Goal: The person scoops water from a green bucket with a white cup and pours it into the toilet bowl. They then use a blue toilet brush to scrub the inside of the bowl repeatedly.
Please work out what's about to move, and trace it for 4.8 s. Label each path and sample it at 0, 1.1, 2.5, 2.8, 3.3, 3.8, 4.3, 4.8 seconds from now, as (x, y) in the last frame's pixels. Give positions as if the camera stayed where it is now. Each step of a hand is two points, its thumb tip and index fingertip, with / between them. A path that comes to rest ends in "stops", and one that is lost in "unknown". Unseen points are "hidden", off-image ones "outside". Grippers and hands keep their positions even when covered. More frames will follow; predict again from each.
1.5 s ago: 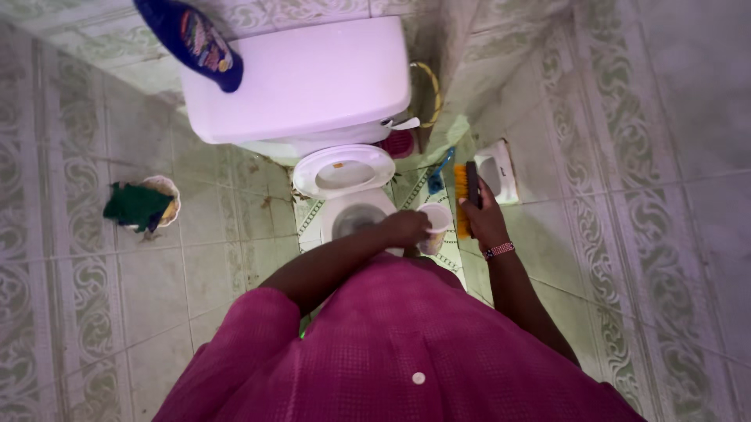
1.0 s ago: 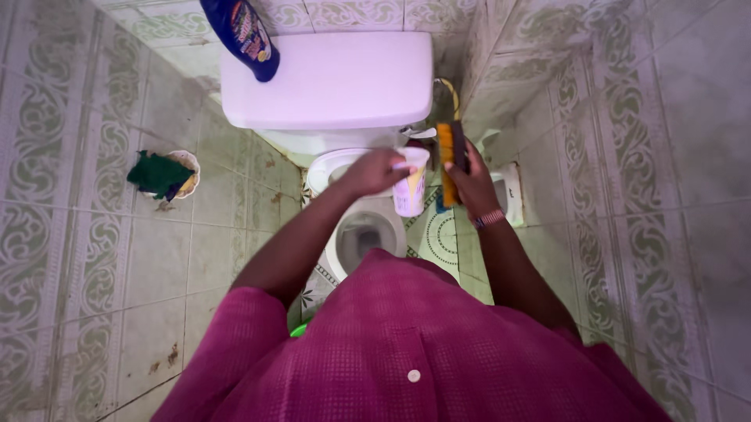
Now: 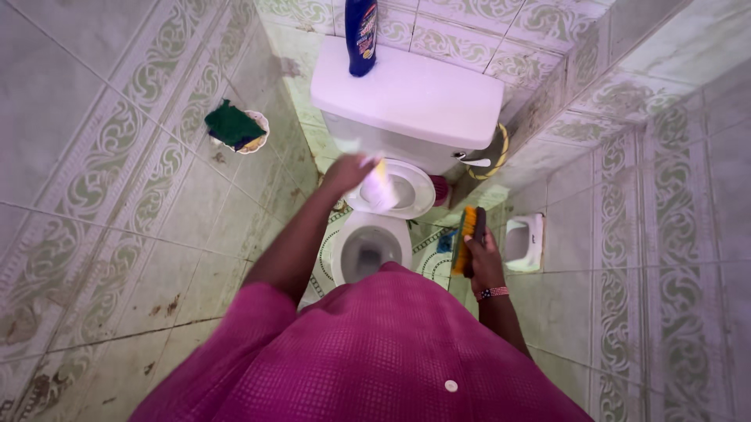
white plastic cup: (378, 185) (352, 227) (407, 197) (397, 145) (392, 186) (330, 230) (317, 252) (310, 269)
scrub brush with orange bristles: (469, 240) (374, 233) (426, 214) (417, 169) (409, 206) (346, 248) (333, 270) (327, 287)
toilet flush lever: (475, 163) (475, 163) (481, 191) (470, 185) stops
left hand: (377, 161)/(364, 170) (373, 232)/(368, 244) (429, 226)/(414, 211) (425, 196)/(412, 195) (414, 220)/(399, 204) (352, 263)/(339, 250) (335, 286)/(325, 271) (332, 303)/(317, 292)
right hand: (467, 238)/(473, 222) (370, 242)/(387, 212) (470, 192)/(482, 186) (469, 188)/(496, 190) (477, 213)/(504, 203) (410, 249)/(414, 239) (419, 288)/(421, 280) (431, 313)/(432, 306)

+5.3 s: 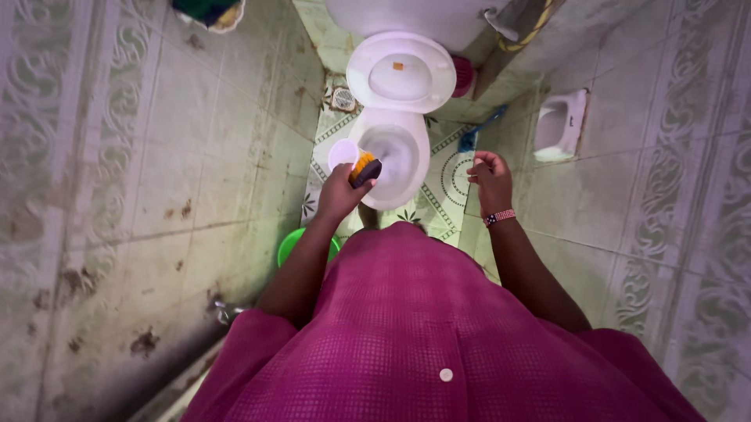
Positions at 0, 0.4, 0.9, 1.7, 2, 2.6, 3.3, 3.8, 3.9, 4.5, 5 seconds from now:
white plastic cup: (343, 155) (366, 183) (360, 190) (362, 199) (358, 198) (345, 248) (324, 324) (332, 315) hidden hidden hidden
scrub brush with orange bristles: (365, 170) (388, 199) (383, 203) (384, 214) (383, 211) (368, 238) (394, 237) (405, 239) (414, 234) (464, 158) (403, 78)
left hand: (375, 181)/(357, 172) (398, 213)/(381, 193) (395, 216)/(377, 198) (395, 226)/(377, 206) (393, 221)/(372, 205) (380, 239)/(375, 238) (339, 326)/(334, 324) (339, 311)/(325, 307) (351, 291)/(341, 283) (480, 168)/(466, 164) (420, 82)/(403, 78)
right hand: (479, 160)/(476, 156) (459, 148)/(455, 143) (454, 185)/(451, 181) (428, 207)/(424, 202) (419, 212)/(418, 204) (384, 274)/(370, 228) (398, 253)/(393, 233) (409, 256)/(403, 231) (417, 253)/(412, 225) (461, 202)/(478, 165) (472, 77)/(475, 65)

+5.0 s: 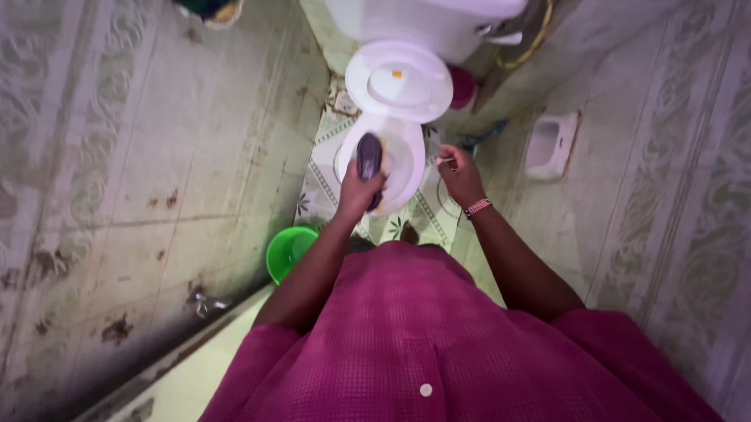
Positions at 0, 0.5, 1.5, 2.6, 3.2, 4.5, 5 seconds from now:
scrub brush with orange bristles: (370, 166) (321, 133) (368, 115) (429, 134) (331, 150) (326, 158) (319, 153)
blue toilet brush: (483, 135) (483, 135) (483, 135) hidden (439, 177) (359, 195) (350, 203)
left hand: (385, 173)/(371, 164) (328, 139)/(320, 123) (369, 125)/(361, 101) (425, 137)/(423, 122) (337, 157)/(321, 144) (328, 169)/(316, 150) (326, 163)/(307, 150)
right hand: (438, 163)/(441, 150) (425, 137)/(435, 127) (438, 138)/(443, 126) (427, 189)/(430, 188) (419, 196)/(421, 195) (362, 192)/(357, 184) (361, 199)/(359, 193)

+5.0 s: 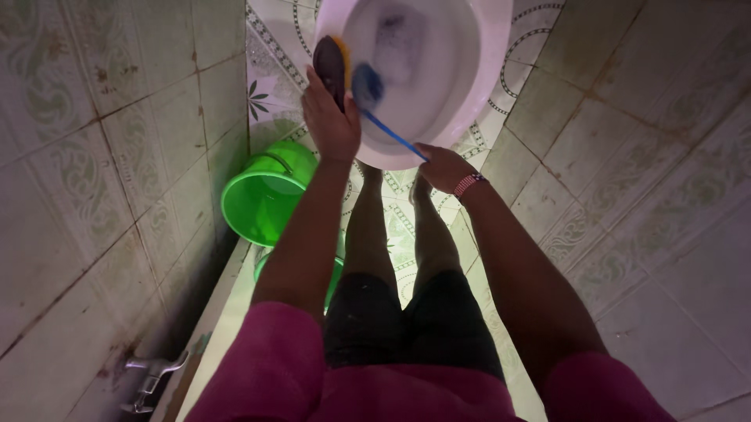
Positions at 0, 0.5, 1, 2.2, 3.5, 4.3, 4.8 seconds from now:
scrub brush with orange bristles: (333, 71) (344, 60) (345, 72) (343, 69) (340, 59) stops
blue toilet brush: (386, 127) (395, 102) (387, 114) (394, 71) (438, 112) (394, 80) (434, 83)
left hand: (351, 94)/(306, 66) (353, 91)/(326, 52) (363, 92)/(325, 60) (361, 97)/(322, 61) (355, 85)/(317, 50) stops
right hand: (422, 163)/(415, 143) (428, 139)/(428, 122) (418, 143)/(416, 127) (416, 103)/(423, 102) (474, 140)/(483, 141) (407, 94)/(412, 99) (443, 134)/(438, 112)

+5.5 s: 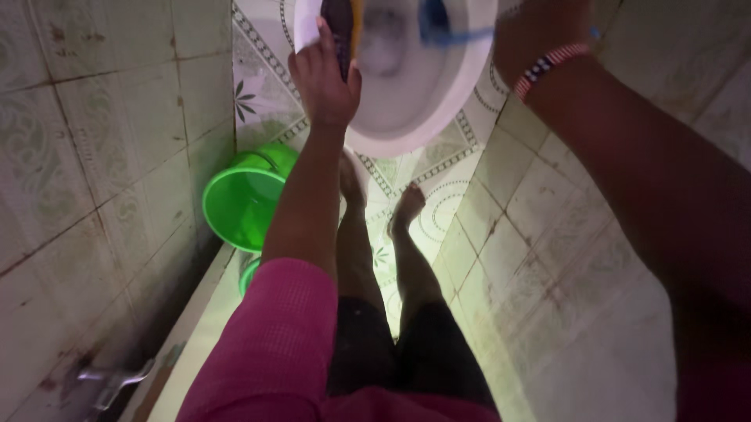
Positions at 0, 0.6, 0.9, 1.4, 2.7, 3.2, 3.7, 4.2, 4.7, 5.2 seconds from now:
scrub brush with orange bristles: (341, 30) (363, 106) (357, 106) (353, 107) (348, 84) (350, 90) (351, 104) (349, 93) (340, 81) (343, 96)
blue toilet brush: (462, 35) (460, 99) (409, 142) (418, 112) (382, 43) (393, 49) (413, 135) (391, 116) (383, 62) (380, 53)
left hand: (356, 57)/(314, 11) (362, 138)/(346, 96) (358, 137)/(339, 96) (357, 135)/(332, 94) (352, 123)/(323, 78) (357, 127)/(325, 80) (355, 129)/(327, 82) (351, 126)/(323, 78) (347, 125)/(318, 79) (350, 129)/(324, 84)
right hand: (506, 55)/(496, 51) (491, 134)/(480, 126) (449, 175)/(435, 165) (448, 135)/(442, 129) (406, 85)/(399, 77) (412, 83)/(405, 75) (466, 112)/(452, 110) (433, 117)/(424, 115) (409, 85)/(407, 85) (405, 96)/(396, 85)

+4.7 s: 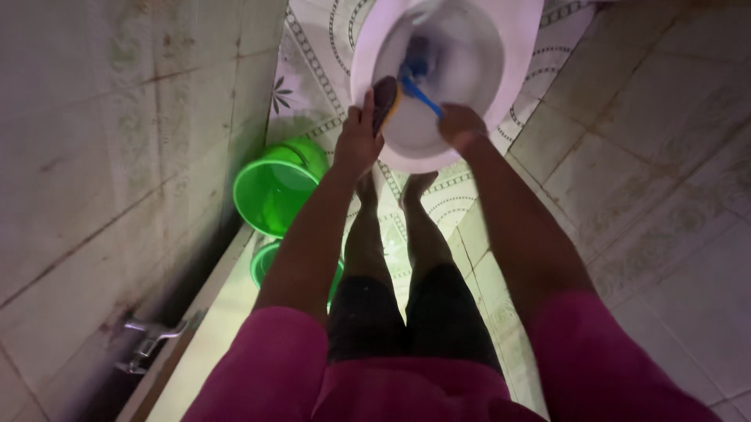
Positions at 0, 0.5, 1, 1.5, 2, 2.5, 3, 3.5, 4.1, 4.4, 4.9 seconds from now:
scrub brush with orange bristles: (385, 103) (383, 116) (389, 114) (391, 114) (385, 116) (388, 125) (372, 112) (385, 113) (368, 113) (373, 115) (357, 123)
blue toilet brush: (422, 96) (424, 89) (489, 96) (432, 82) (463, 89) (415, 130) (449, 97) (460, 121) (414, 153) (468, 154) (411, 119)
left hand: (381, 141)/(368, 97) (382, 146)/(370, 102) (384, 144)/(373, 100) (383, 146)/(371, 102) (382, 150)/(372, 102) (384, 150)/(374, 104) (375, 138)/(353, 102) (383, 140)/(384, 103) (374, 133)/(361, 97) (374, 135)/(361, 101) (365, 132)/(345, 103)
right hand: (440, 120)/(438, 120) (437, 129)/(430, 118) (509, 148)/(508, 145) (454, 99)/(461, 100) (473, 146)/(470, 124) (445, 170)/(436, 150) (452, 154)/(451, 131) (500, 138)/(498, 141) (454, 181)/(446, 166) (506, 175)/(501, 171) (427, 159)/(419, 151)

